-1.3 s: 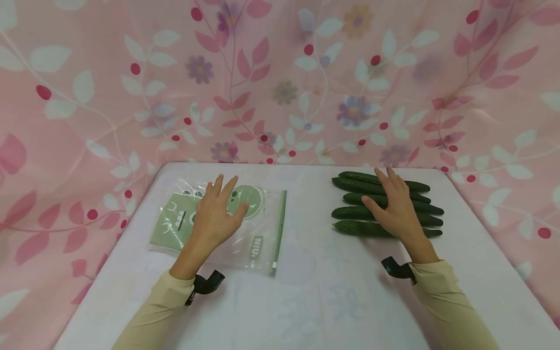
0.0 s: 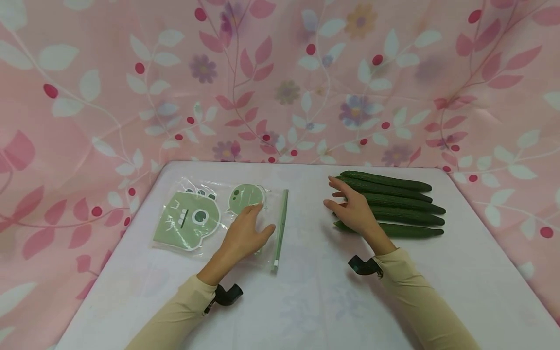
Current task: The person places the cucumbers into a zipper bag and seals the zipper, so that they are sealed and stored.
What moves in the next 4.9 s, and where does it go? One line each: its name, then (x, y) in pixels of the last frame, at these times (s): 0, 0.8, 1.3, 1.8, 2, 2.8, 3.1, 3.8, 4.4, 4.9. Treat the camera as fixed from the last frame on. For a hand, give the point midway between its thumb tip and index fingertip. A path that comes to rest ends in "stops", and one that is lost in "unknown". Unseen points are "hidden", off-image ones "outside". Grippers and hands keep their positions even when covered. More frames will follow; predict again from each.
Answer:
left hand: (266, 215) (275, 228) (266, 228) (264, 225) (266, 224) (254, 206) (246, 202) (238, 201) (248, 201) (253, 208)
right hand: (325, 190) (307, 204) (298, 208) (290, 209) stops

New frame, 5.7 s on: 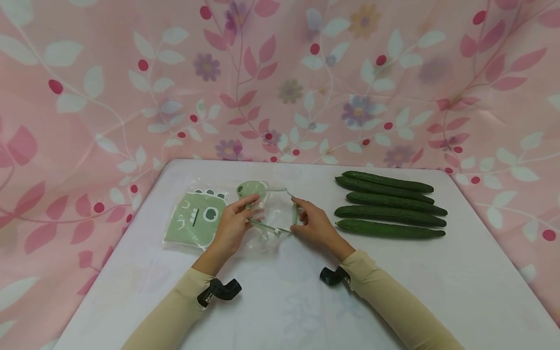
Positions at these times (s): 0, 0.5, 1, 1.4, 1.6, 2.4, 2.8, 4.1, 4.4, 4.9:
right hand: (290, 214) (297, 213) (337, 205) (359, 202) (366, 203) (398, 210) (408, 215) (407, 234) (408, 232) (408, 229)

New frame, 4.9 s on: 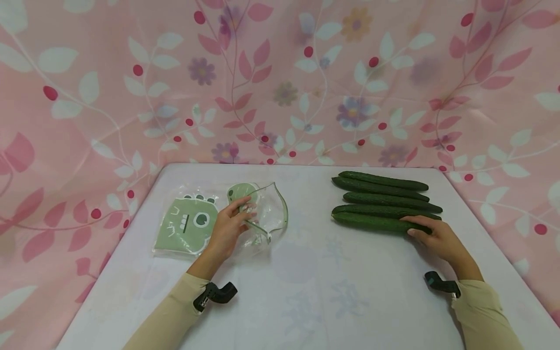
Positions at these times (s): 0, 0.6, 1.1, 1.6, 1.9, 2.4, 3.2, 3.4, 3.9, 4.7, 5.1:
dark green cucumber: (386, 225) (379, 219) (372, 216) (356, 213) (345, 212) (329, 216) (329, 222) (327, 221) (318, 215) (302, 212) (293, 212)
left hand: (250, 205) (250, 206) (250, 205) (250, 205) (250, 205) (252, 206) (250, 205) (252, 207) (255, 208) (258, 210) (260, 211)
right hand: (404, 227) (397, 223) (391, 221) (373, 217) (361, 215) (346, 218) (345, 223) (344, 222) (332, 217) (315, 214) (307, 214)

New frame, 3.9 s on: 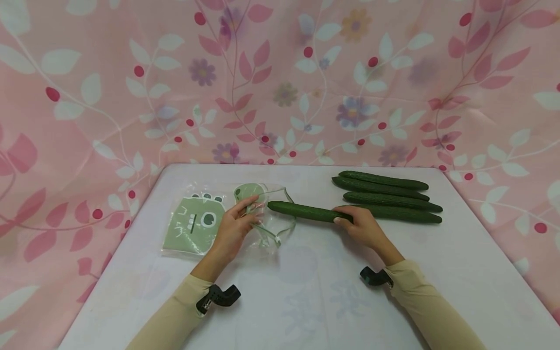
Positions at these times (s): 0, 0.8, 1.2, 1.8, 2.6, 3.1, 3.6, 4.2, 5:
dark green cucumber: (318, 214) (303, 211) (294, 211) (290, 215) (295, 219) (291, 213) (284, 211) (277, 209) (268, 206)
left hand: (255, 208) (258, 210) (261, 211) (262, 213) (263, 213) (263, 213) (264, 213) stops
right hand: (333, 217) (315, 214) (307, 214) (302, 218) (328, 225) (328, 220) (320, 218) (310, 216) (301, 214)

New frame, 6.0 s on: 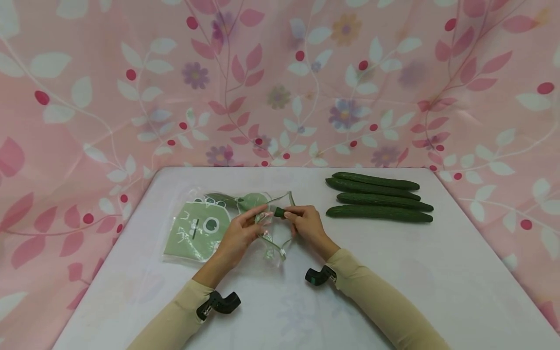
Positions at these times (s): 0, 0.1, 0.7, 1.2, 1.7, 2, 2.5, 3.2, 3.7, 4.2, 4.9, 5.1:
right hand: (281, 212) (280, 212) (285, 215) (281, 212) (284, 216) (285, 216) (302, 211) (341, 201) (371, 196) (393, 198) (409, 208) (409, 211)

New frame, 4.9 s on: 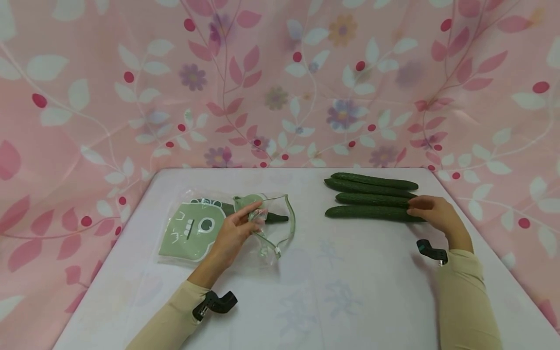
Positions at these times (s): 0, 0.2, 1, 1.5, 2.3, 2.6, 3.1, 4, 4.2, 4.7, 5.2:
dark green cucumber: (378, 213) (378, 212) (378, 212) (376, 201) (366, 198) (362, 200) (347, 205) (321, 216) (316, 217) (299, 218) (285, 221)
right hand: (407, 208) (407, 211) (408, 217) (407, 210) (396, 207) (391, 207) (377, 211) (353, 220) (349, 221) (333, 221) (318, 224)

